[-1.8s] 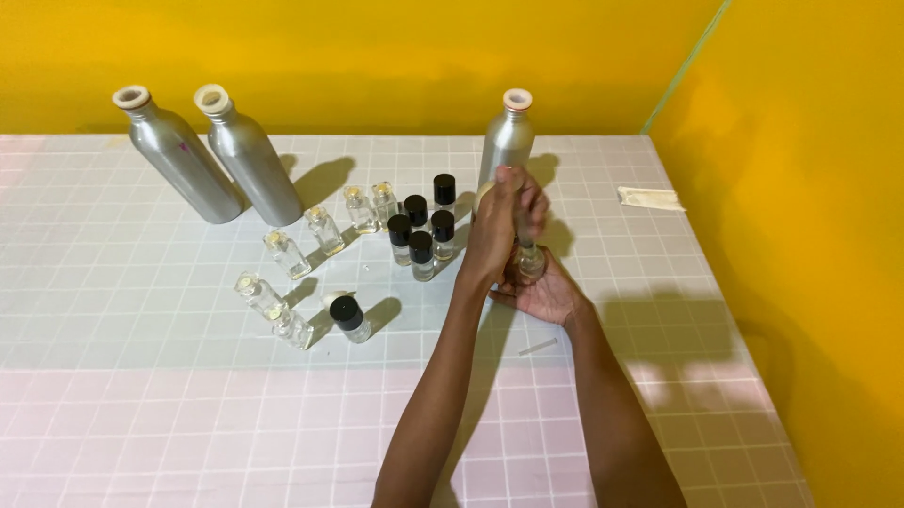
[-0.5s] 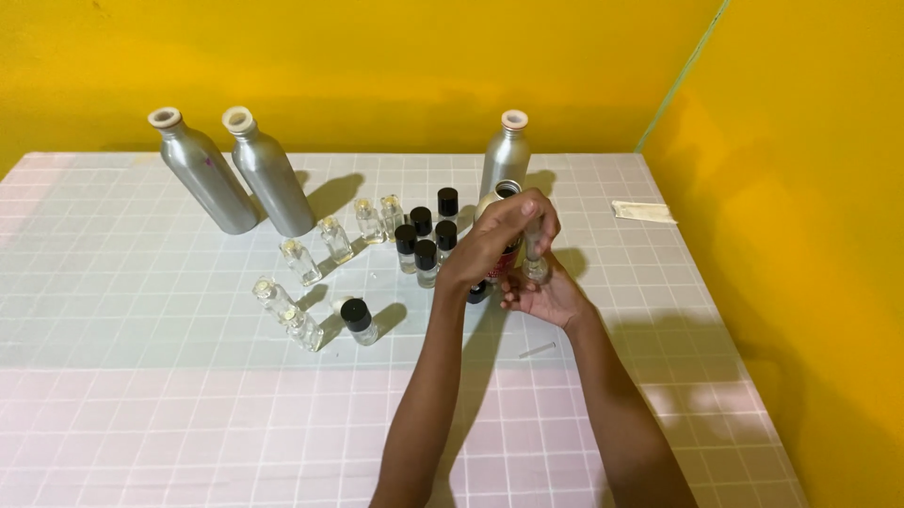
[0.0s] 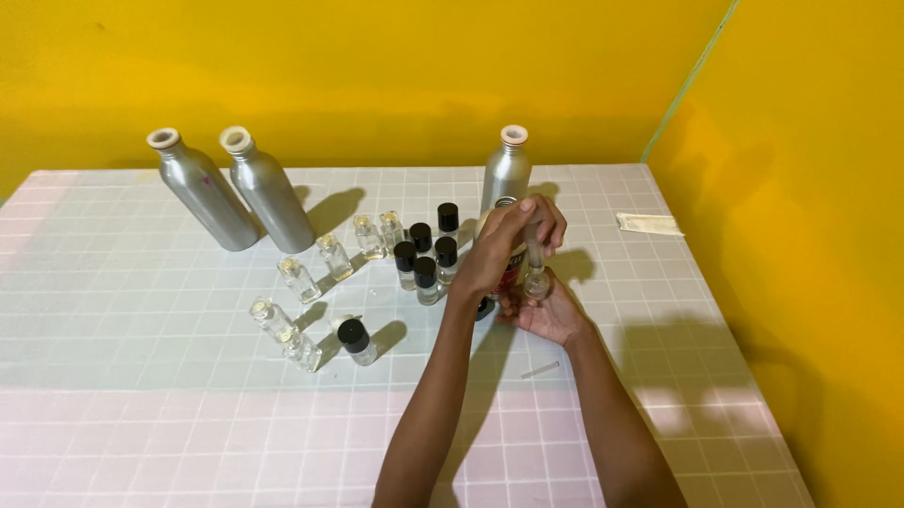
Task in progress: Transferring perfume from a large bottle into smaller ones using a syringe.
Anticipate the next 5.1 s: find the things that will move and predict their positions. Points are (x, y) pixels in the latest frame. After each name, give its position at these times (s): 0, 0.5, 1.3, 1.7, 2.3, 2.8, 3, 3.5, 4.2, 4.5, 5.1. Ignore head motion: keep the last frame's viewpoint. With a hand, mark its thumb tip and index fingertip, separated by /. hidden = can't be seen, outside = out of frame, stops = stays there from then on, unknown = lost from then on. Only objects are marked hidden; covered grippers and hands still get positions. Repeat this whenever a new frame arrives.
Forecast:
clear plastic syringe with needle: (534, 246) (539, 245) (540, 245) (544, 250) (533, 250) (526, 257) (509, 256) (495, 257) (534, 253) stops
left hand: (528, 196)/(540, 238) (537, 202)/(556, 244) (554, 241)/(528, 173) (556, 251)/(507, 167) (538, 239)/(549, 242) (516, 215)/(538, 250) (497, 215)/(511, 250) (464, 216)/(478, 247) (538, 269)/(554, 251) (545, 252)/(556, 236) (552, 255)/(554, 212)
right hand: (537, 253)/(530, 293) (530, 251)/(524, 279) (541, 252)/(532, 296) (545, 252)/(535, 293) (535, 246)/(511, 278) (530, 250)/(522, 279) (521, 251)/(519, 283) (514, 252)/(513, 281) (542, 254)/(523, 287) (553, 258)/(529, 292) (545, 268)/(526, 288)

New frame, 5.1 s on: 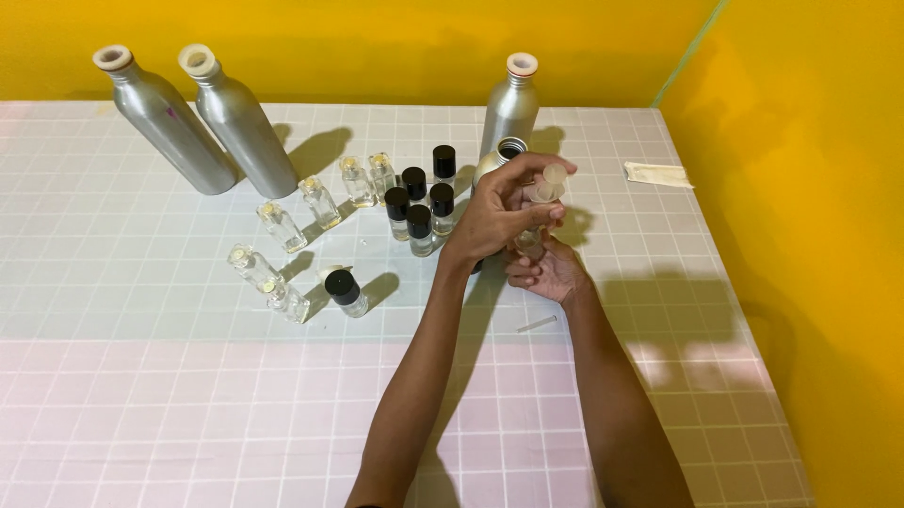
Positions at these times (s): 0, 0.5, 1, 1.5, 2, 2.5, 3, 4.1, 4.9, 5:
clear plastic syringe with needle: (544, 199) (551, 199) (555, 212) (534, 203) (511, 208) stops
left hand: (561, 209)/(565, 160) (554, 203)/(569, 176) (561, 220)/(528, 109) (533, 200)/(554, 186) (495, 174)/(521, 197) (473, 169)/(502, 189) (482, 179)/(508, 196) (509, 182)/(528, 204) (505, 180)/(520, 189) (503, 180)/(519, 189)
right hand: (548, 225)/(527, 247) (545, 227)/(526, 243) (556, 233)/(529, 249) (544, 225)/(512, 239) (537, 216)/(511, 249) (536, 213)/(513, 248) (533, 211)/(516, 244) (531, 218)/(544, 242) (534, 215)/(534, 241) (537, 213)/(535, 242)

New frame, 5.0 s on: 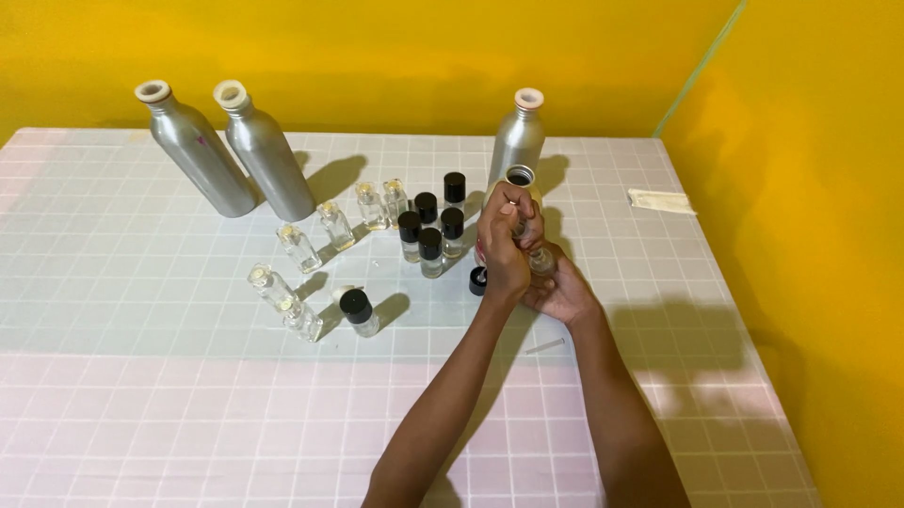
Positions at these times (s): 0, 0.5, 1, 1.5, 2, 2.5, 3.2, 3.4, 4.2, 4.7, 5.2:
clear plastic syringe with needle: (520, 230) (488, 193) (435, 231) (443, 218) (447, 211) (454, 210) (456, 205) (456, 206) (446, 200) (441, 208) (456, 199)
small round clear glass bottle: (541, 262) (565, 208) (554, 213) (566, 197) (564, 194) (572, 191) (566, 189) (566, 193) (561, 192) (557, 198) (564, 197)
left hand: (511, 202)/(526, 211) (417, 192)/(496, 167) (339, 241)/(413, 248) (354, 240)/(420, 241) (355, 225)/(417, 232) (361, 218)/(418, 230) (369, 219)/(427, 227) (369, 214)/(429, 228) (363, 208)/(427, 212) (358, 216)/(419, 227) (367, 221)/(456, 192)
right hand: (544, 234)/(541, 262) (593, 186)/(545, 198) (587, 188)/(547, 190) (605, 179)/(559, 185) (601, 183)/(563, 181) (614, 175)/(569, 178) (604, 173)/(565, 175) (603, 176)/(564, 180) (594, 181)/(562, 174) (589, 185)/(550, 183) (596, 184)/(557, 183)

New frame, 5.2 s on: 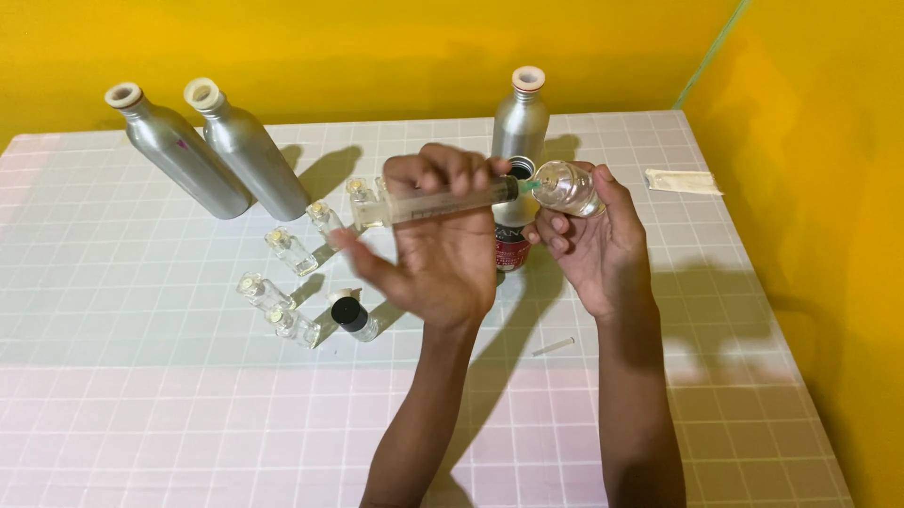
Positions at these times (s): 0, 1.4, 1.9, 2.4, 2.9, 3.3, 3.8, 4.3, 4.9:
clear plastic syringe with needle: (438, 205) (568, 265) (562, 267) (562, 266) (563, 268) (558, 253) (670, 175) (575, 90) (543, 143)
small round clear glass bottle: (568, 188) (550, 293) (546, 295) (537, 294) stops
left hand: (337, 235)/(436, 196) (577, 284)/(572, 268) (563, 305)/(560, 278) (532, 349)/(513, 239) (397, 153)/(447, 180) (537, 228)/(489, 188) (530, 236)/(485, 197) stops
right hand: (604, 171)/(560, 173) (555, 289)/(542, 234) (549, 293)/(539, 248) (563, 277)/(551, 257) (562, 269)/(562, 236) (545, 260)/(558, 240) (701, 154)/(717, 148) (613, 51)/(590, 43) (560, 120)/(531, 126)

